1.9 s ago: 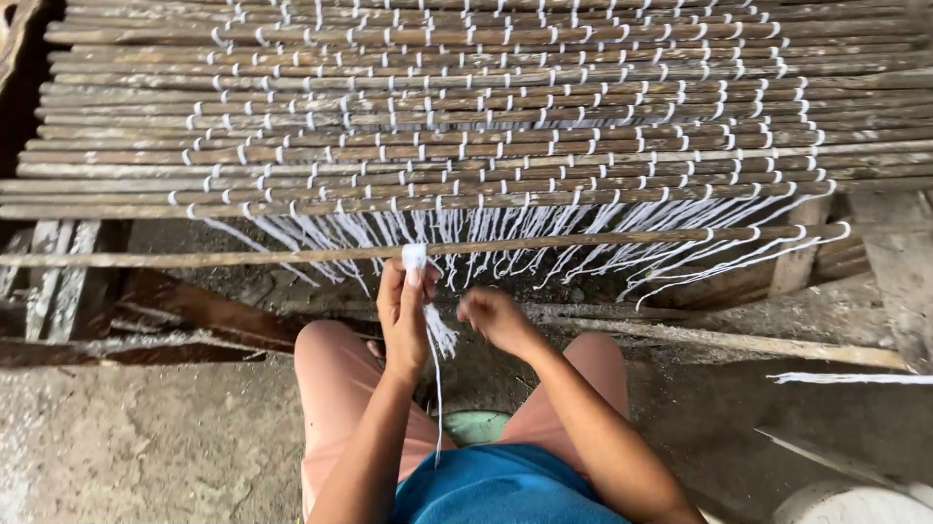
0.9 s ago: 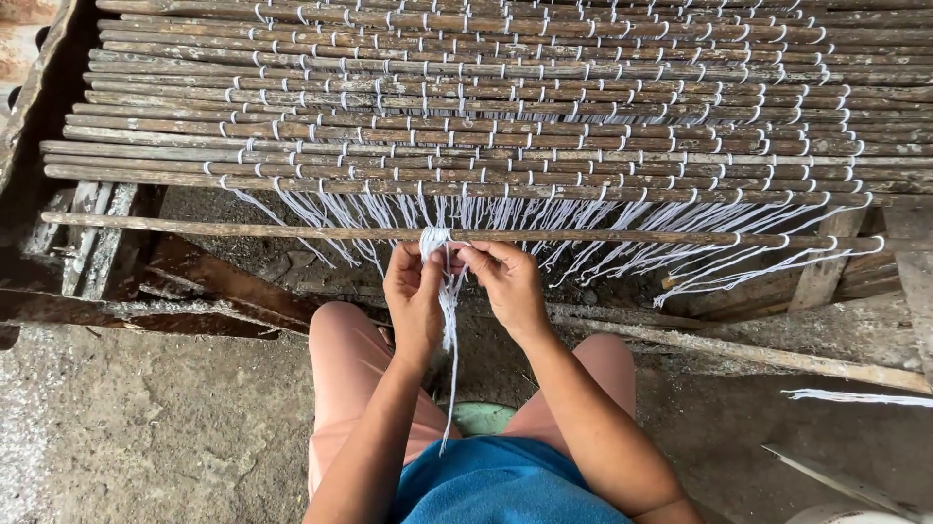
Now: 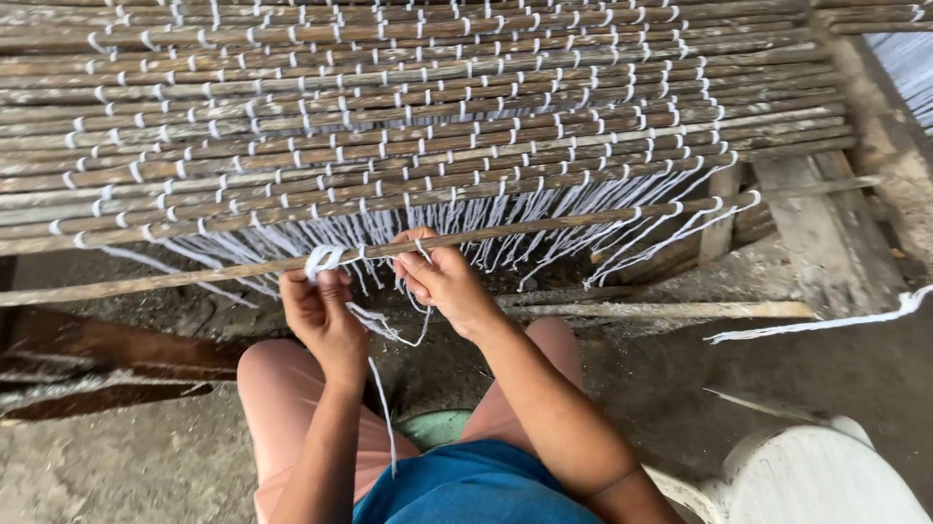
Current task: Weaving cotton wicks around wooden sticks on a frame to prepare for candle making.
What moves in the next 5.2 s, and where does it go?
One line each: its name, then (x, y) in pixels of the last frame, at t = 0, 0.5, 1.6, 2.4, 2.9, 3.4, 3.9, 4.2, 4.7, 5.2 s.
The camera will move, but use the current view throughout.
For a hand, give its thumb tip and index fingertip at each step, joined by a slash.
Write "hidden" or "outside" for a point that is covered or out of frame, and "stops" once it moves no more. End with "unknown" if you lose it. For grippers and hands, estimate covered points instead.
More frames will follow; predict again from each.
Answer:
bundle of white cotton wicks: (327, 268) (317, 272) (332, 275) (280, 276) (281, 275) (290, 277) (293, 276) stops
left hand: (324, 272)/(326, 278) (331, 272)/(337, 281) (320, 286)/(334, 283) (275, 280)/(288, 284) (284, 282)/(291, 287) (288, 283)/(291, 284) (294, 287)/(301, 285) (287, 284)/(299, 279) (296, 290)/(297, 284) (291, 293)/(297, 285)
right hand: (404, 256)/(395, 250) (574, 233)/(549, 249) (342, 288)/(347, 272) (410, 258)/(402, 259) (499, 238)/(460, 260) (432, 392)/(450, 388) (305, 272)/(304, 268) (362, 255)/(362, 250) (347, 265)/(322, 253) (357, 268)/(350, 256)

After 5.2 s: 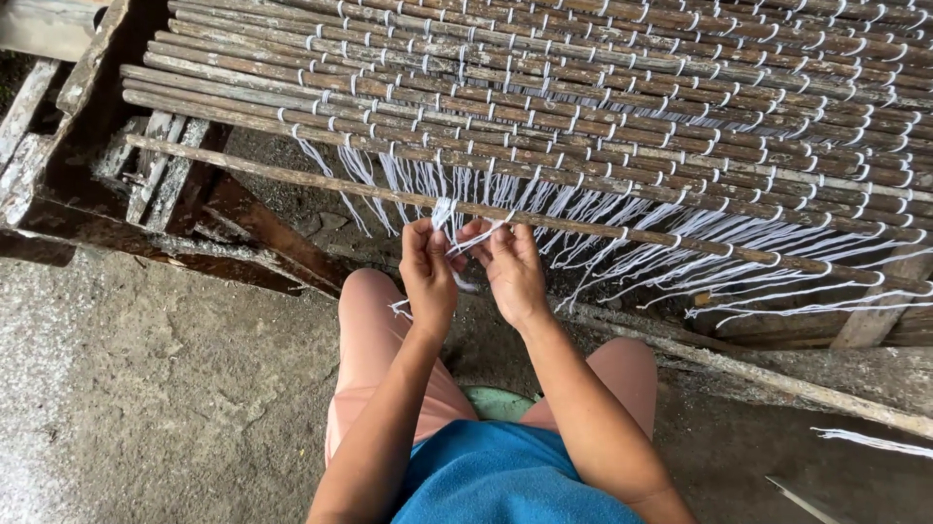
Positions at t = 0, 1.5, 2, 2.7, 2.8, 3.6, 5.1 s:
bundle of white cotton wicks: (443, 220) (439, 214) (437, 216) (433, 218) (434, 216) (432, 217) (395, 228)
left hand: (433, 235)/(439, 229) (434, 233)/(444, 232) (427, 235)/(438, 236) (428, 233)/(438, 242) (430, 233)/(441, 241) (415, 222)/(427, 224) (390, 235)/(394, 236)
right hand: (497, 231)/(494, 218) (485, 311)/(483, 314) (538, 233)/(509, 243) (478, 304)/(480, 322) (490, 301)/(491, 317) (487, 355)/(491, 364) (403, 230)/(407, 224)

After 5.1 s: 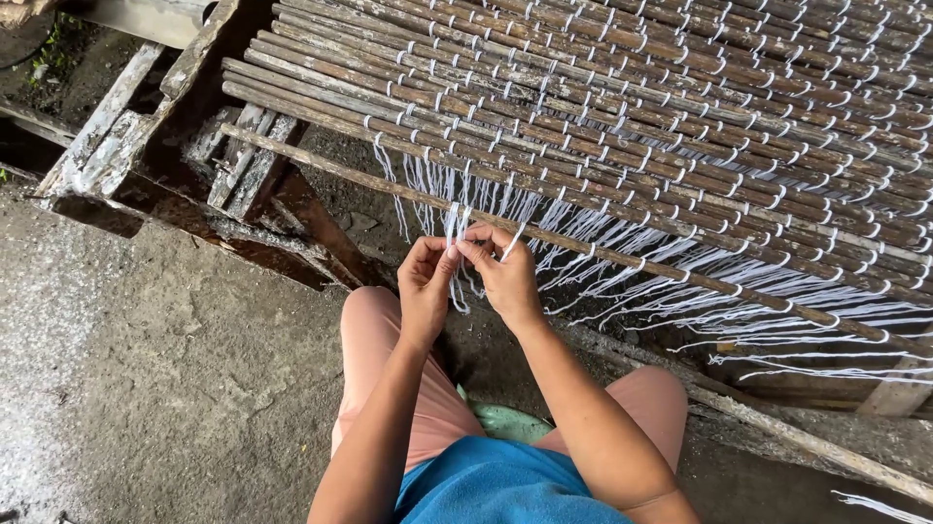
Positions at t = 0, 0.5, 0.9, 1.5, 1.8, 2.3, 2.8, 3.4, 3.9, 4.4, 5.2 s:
bundle of white cotton wicks: (455, 240) (437, 225) (448, 242) (455, 251) (450, 257) (387, 245) (399, 234) (408, 228) (406, 225) (407, 226) (398, 234)
left hand: (452, 246)/(454, 248) (417, 221)/(423, 221) (446, 242)/(444, 237) (498, 277)/(468, 243) (480, 278)/(463, 256) (401, 246)/(407, 243) (406, 235)/(413, 231) (416, 235)/(426, 235) (423, 238)/(433, 239) (422, 240)/(432, 240) (409, 251)/(414, 245)
right hand: (460, 243)/(464, 238) (506, 235)/(511, 240) (485, 238)/(487, 238) (483, 247)/(488, 245) (492, 242)/(497, 242) (517, 238)/(521, 239) (479, 234)/(476, 228) (519, 233)/(488, 242) (514, 233)/(487, 248) (516, 240)/(480, 262) (404, 232)/(417, 207)

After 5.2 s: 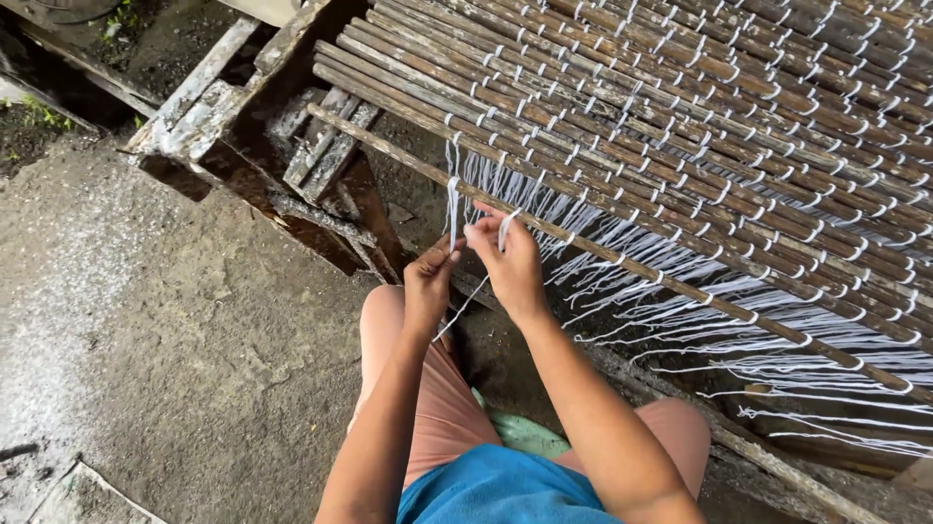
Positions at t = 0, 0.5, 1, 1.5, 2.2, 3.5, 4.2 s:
bundle of white cotton wicks: (453, 233) (450, 216) (433, 186) (433, 186) (436, 188) (425, 176) (404, 169)
left hand: (462, 251)/(468, 245) (444, 216)/(458, 216) (420, 193)/(435, 201) (424, 190)/(438, 198) (430, 194)/(446, 203) (423, 181)/(434, 191) (397, 192)/(406, 194)
right hand: (463, 232)/(478, 208) (461, 215)/(464, 210) (504, 222)/(494, 219) (521, 218)/(482, 224) (494, 203)/(458, 220) (455, 294)/(462, 297) (470, 344)/(476, 331)

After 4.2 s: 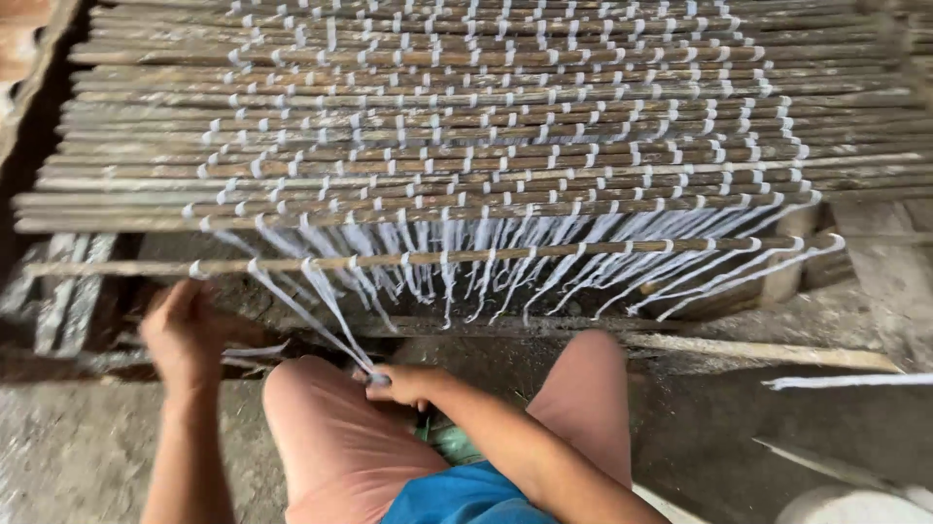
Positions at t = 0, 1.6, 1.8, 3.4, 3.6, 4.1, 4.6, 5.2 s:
dark brown wooden stick: hidden hidden outside (247, 222) (432, 272) (482, 266) (565, 263) (453, 266)
bundle of white cotton wicks: hidden hidden outside (383, 381) (390, 389) (375, 303) (413, 302) (406, 307)
right hand: (368, 393)/(375, 376) outside outside (619, 211)/(584, 182) (632, 270)/(602, 245) (605, 269)/(598, 252) (608, 265)/(613, 249) (443, 306)/(428, 296)

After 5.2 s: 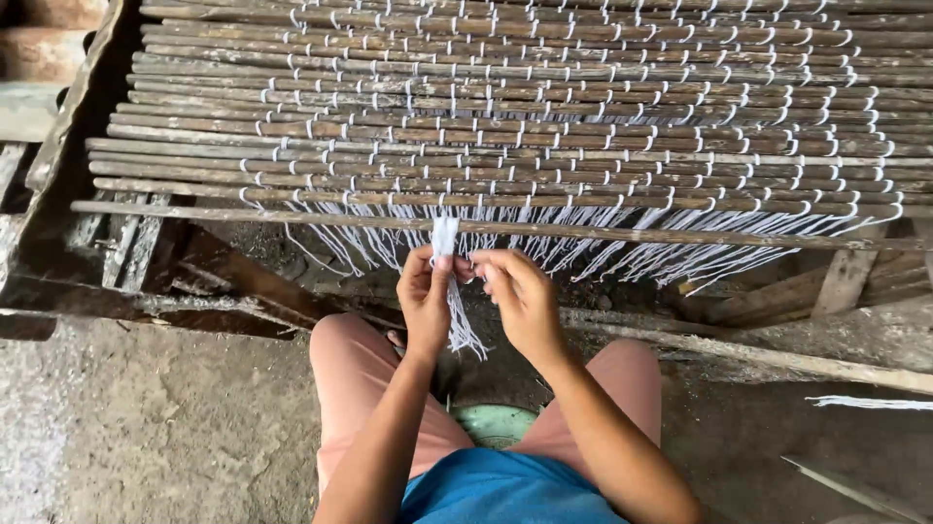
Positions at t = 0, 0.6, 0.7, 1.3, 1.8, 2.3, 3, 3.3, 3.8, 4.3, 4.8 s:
dark brown wooden stick: (503, 229) (483, 227) stops
bundle of white cotton wicks: (449, 269) (441, 266) (443, 264) (446, 259) (443, 255) (444, 257) (439, 255) (443, 252) (436, 253) (423, 248) (414, 246)
left hand: (446, 256)/(450, 250) (434, 248)/(441, 247) (430, 247)/(437, 247) (445, 253)/(441, 249) (464, 254)/(451, 252) (449, 247)/(453, 248) (448, 249)/(442, 250) (488, 255)/(480, 258) (468, 250)/(463, 254) (423, 251)/(433, 257) (421, 250)/(431, 261)
right hand: (489, 269)/(474, 257) (473, 246)/(472, 240) (480, 245)/(481, 239) (483, 248)/(477, 240) (457, 257)/(461, 252) (477, 250)/(469, 248) (515, 241)/(505, 241) (485, 253)/(471, 255) (499, 269)/(495, 240) (587, 243)/(568, 250) (843, 258)/(831, 274)

